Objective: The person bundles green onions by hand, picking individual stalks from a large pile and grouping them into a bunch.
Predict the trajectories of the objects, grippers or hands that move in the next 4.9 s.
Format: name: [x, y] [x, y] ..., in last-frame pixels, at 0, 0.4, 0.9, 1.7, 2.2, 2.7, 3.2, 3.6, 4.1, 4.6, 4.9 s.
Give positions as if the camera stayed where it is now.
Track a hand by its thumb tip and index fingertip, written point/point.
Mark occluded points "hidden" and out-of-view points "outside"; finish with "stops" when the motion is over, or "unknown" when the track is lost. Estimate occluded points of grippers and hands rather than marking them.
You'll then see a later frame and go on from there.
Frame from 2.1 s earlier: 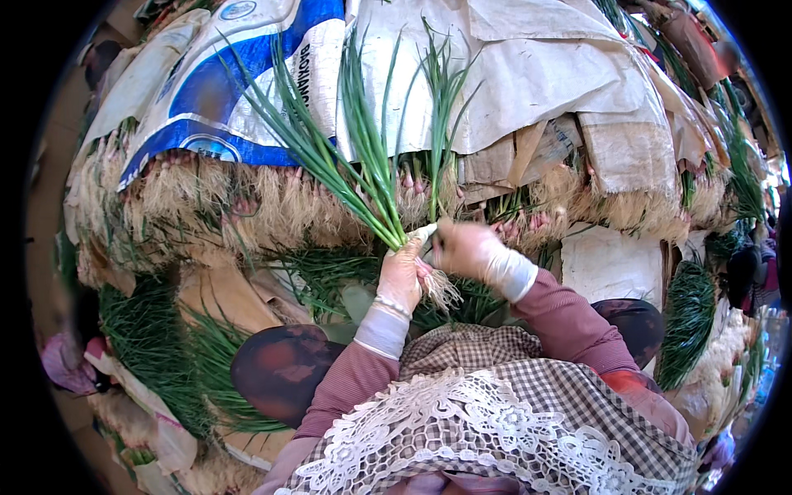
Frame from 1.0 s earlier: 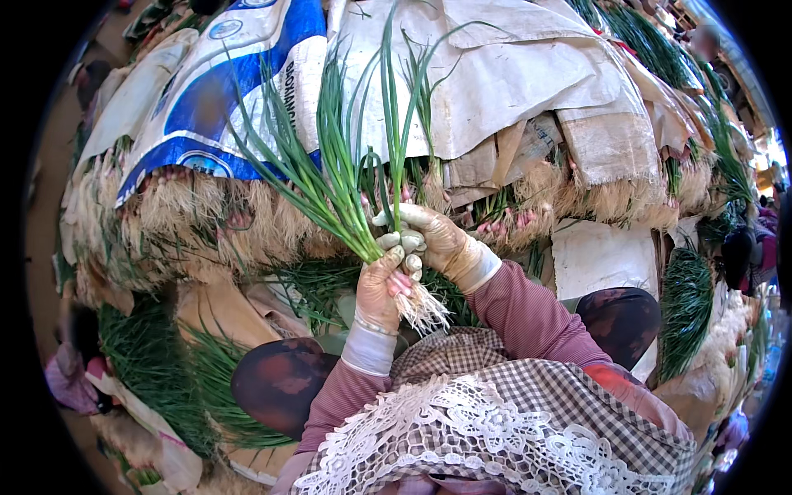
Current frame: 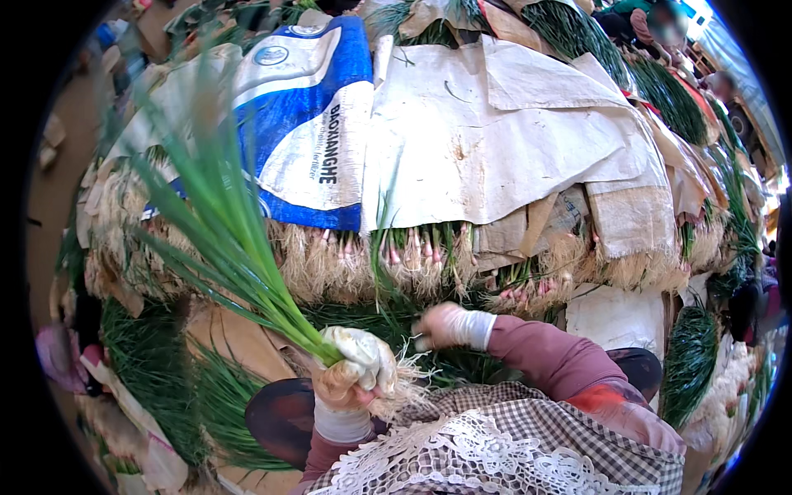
bunch of green onions: [254, 285] [263, 272] [288, 260] [224, 232] [210, 232] [264, 213] [325, 173] [341, 158] [437, 180] [480, 154] [507, 190]
white plastic sack: [489, 136] [487, 121] [508, 117] [451, 219] [447, 230] [474, 228] [565, 217] [538, 202] [611, 116] [740, 161] [685, 188]
left hand: [356, 364]/[370, 361] [354, 318]/[369, 309] [371, 296]/[386, 295] [365, 294]/[376, 273] [393, 279]/[406, 260] [416, 268]/[428, 250] [444, 257]/[456, 242] [478, 258]/[489, 246] [501, 253]/[506, 247] [528, 260]/[526, 265] [541, 243]/[545, 252]
right hand: [421, 331]/[414, 321] [465, 180]/[459, 170] [578, 134]/[565, 128] [627, 269]/[642, 275] [554, 281]/[546, 264] [445, 318]/[453, 258] [568, 195]/[567, 177] [506, 306]/[507, 246] [675, 168]/[669, 155] [750, 208]/[763, 195] [659, 228]/[664, 213]

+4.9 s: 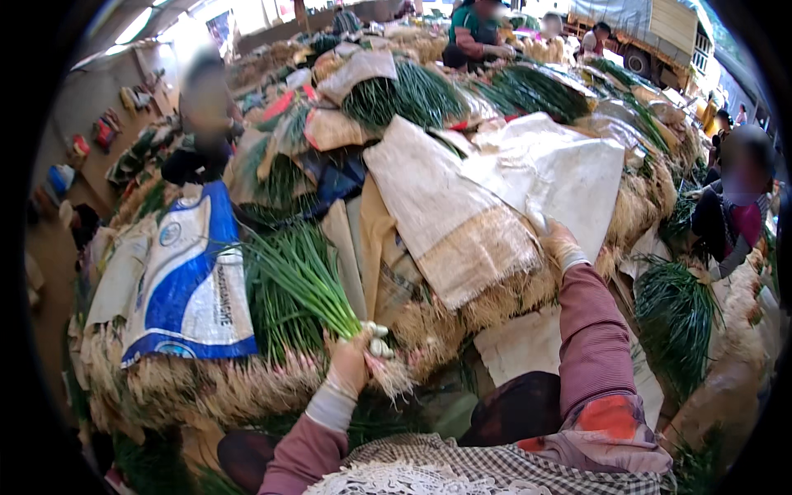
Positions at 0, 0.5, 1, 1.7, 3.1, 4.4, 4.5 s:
bunch of green onions: [319, 297] [373, 245] [382, 202] [283, 306] [249, 353] [263, 222] [293, 250]
woven sack with tan band: [448, 213] [440, 210] [446, 203] [334, 280] [244, 318] stops
brown and white folded sack: [371, 254] [371, 254] [371, 254] [371, 254] [404, 221] [472, 216] [472, 216]
armful of green onions: hidden hidden hidden [474, 225] [474, 225] [397, 190] [406, 232]
left hand: [369, 326]/[381, 331] [430, 273]/[434, 277] [447, 256]/[447, 262] [313, 344]/[316, 343] [292, 381]/[300, 381] [323, 236]/[349, 236] [353, 286]/[373, 286]
right hand: [545, 232]/[546, 212] [533, 239]/[540, 240] [548, 252]/[537, 257] [374, 320]/[398, 291] [404, 223]/[411, 218] [416, 255]/[401, 234] [455, 288]/[443, 260]

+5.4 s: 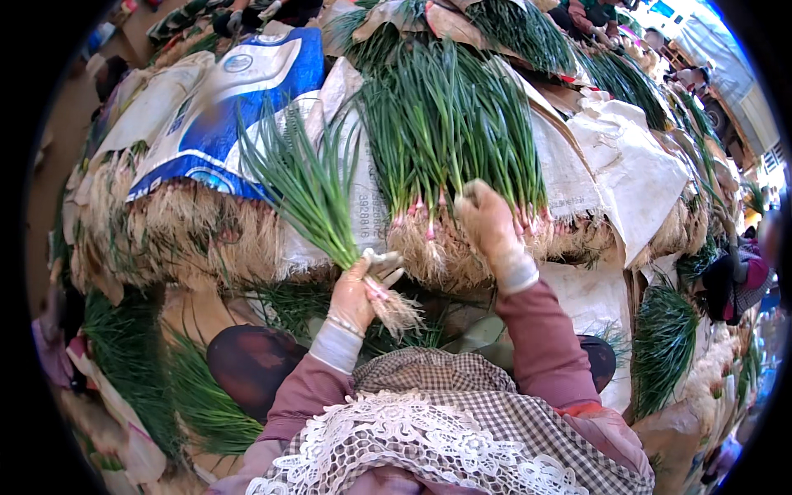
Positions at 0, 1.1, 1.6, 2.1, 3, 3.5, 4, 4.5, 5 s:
bunch of green onions: [324, 217] [362, 231] [339, 228] [337, 233] [344, 226] [343, 232] [349, 228] stops
left hand: [366, 255]/[382, 256] [403, 281]/[417, 284] [386, 268]/[390, 280] [383, 266]/[383, 285] [391, 267]/[407, 268] [385, 267]/[390, 288] [394, 270]/[411, 269] [395, 271]/[406, 277] [397, 277]/[412, 274]
right hand: [453, 206]/[459, 206] [450, 193]/[462, 189] [408, 268]/[416, 267] [400, 241]/[407, 246] [420, 276]/[428, 270] [414, 252]/[419, 254] [446, 196]/[458, 196] [418, 247]/[415, 259] [437, 227]/[446, 223]

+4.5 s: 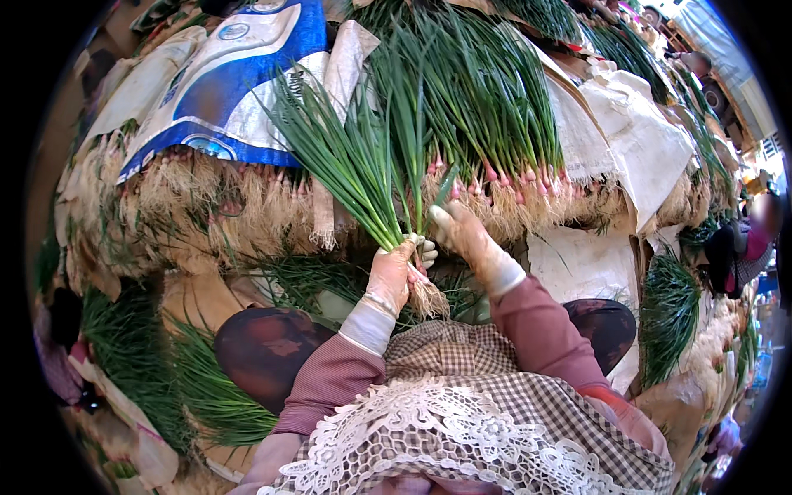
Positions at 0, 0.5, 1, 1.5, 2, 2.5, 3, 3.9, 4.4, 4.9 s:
bunch of green onions: [361, 192] [364, 195] [354, 190] [366, 192] [340, 180] [342, 186] [364, 190] [359, 196] [364, 190] [343, 189]
single green onion stalk: hidden hidden hidden hidden hidden hidden hidden [479, 129] [604, 111] [598, 102]
left hand: [411, 235]/[422, 241] [416, 240]/[432, 236] [403, 228]/[420, 229] [405, 232]/[412, 247] [378, 224]/[390, 240] [388, 223]/[403, 226] [406, 232]/[415, 245] [396, 254]/[404, 249] [407, 240]/[422, 239] [396, 230]/[407, 230]
right hand: [436, 208]/[431, 221] [453, 187]/[462, 183] [487, 188]/[486, 202] [420, 256]/[425, 248] [451, 191]/[465, 193] [448, 208]/[455, 212] [432, 242]/[437, 234] [499, 172]/[495, 177] [615, 124]/[617, 118] [482, 188]/[484, 190]

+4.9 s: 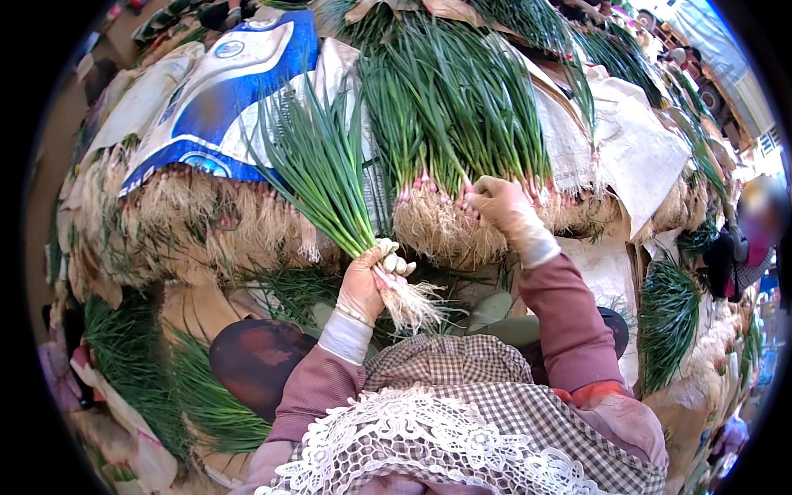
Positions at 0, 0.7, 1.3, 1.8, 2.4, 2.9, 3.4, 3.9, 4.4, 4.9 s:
bunch of green onions: [334, 204] [363, 212] [368, 213] [372, 213] [353, 207] [349, 201] [366, 212] [364, 212] [364, 209] [353, 207]
left hand: [385, 244]/[396, 244] [403, 256]/[410, 260] [416, 263]/[431, 264] [423, 263]/[428, 263] [395, 252]/[404, 256] [394, 245]/[405, 250] [413, 263]/[418, 262] [405, 257]/[412, 261] [393, 250]/[403, 259] [396, 258]/[406, 258]
right hand: [470, 202]/[473, 203] [418, 247]/[425, 249] [485, 193]/[493, 193] [422, 231]/[420, 240] [437, 263]/[444, 261] [502, 196]/[503, 201] [430, 230]/[428, 234] [433, 250]/[427, 258] [418, 253]/[417, 261] [485, 205]/[488, 204]

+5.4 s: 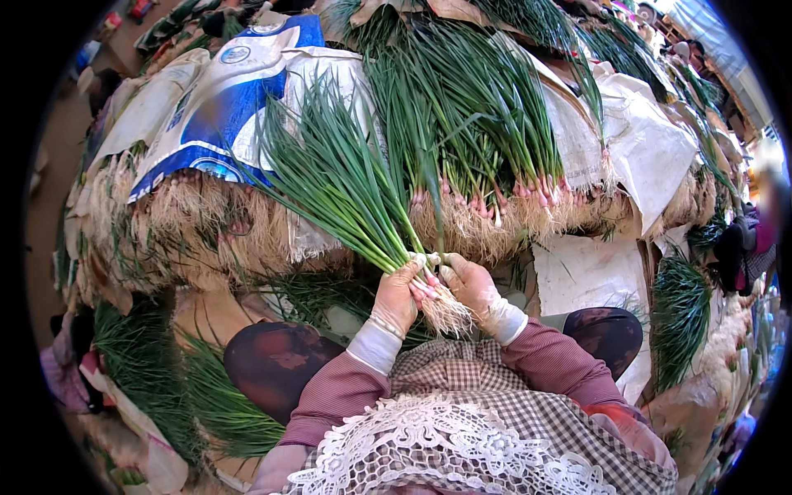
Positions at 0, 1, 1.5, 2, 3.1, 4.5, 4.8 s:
bunch of green onions: [359, 217] [366, 207] [391, 195] [404, 209] [378, 195] [389, 203] [393, 203]
left hand: [414, 260]/[428, 261] [399, 260]/[418, 256] [430, 248]/[447, 246] [434, 252]/[455, 256] [418, 250]/[436, 252] [412, 254]/[439, 255] [420, 255]/[442, 262]
right hand: [441, 269]/[437, 258] [453, 283]/[458, 277] [498, 231]/[504, 232] [457, 216]/[447, 226] [473, 254]/[479, 250] [448, 214]/[444, 232] [441, 242]/[440, 242]

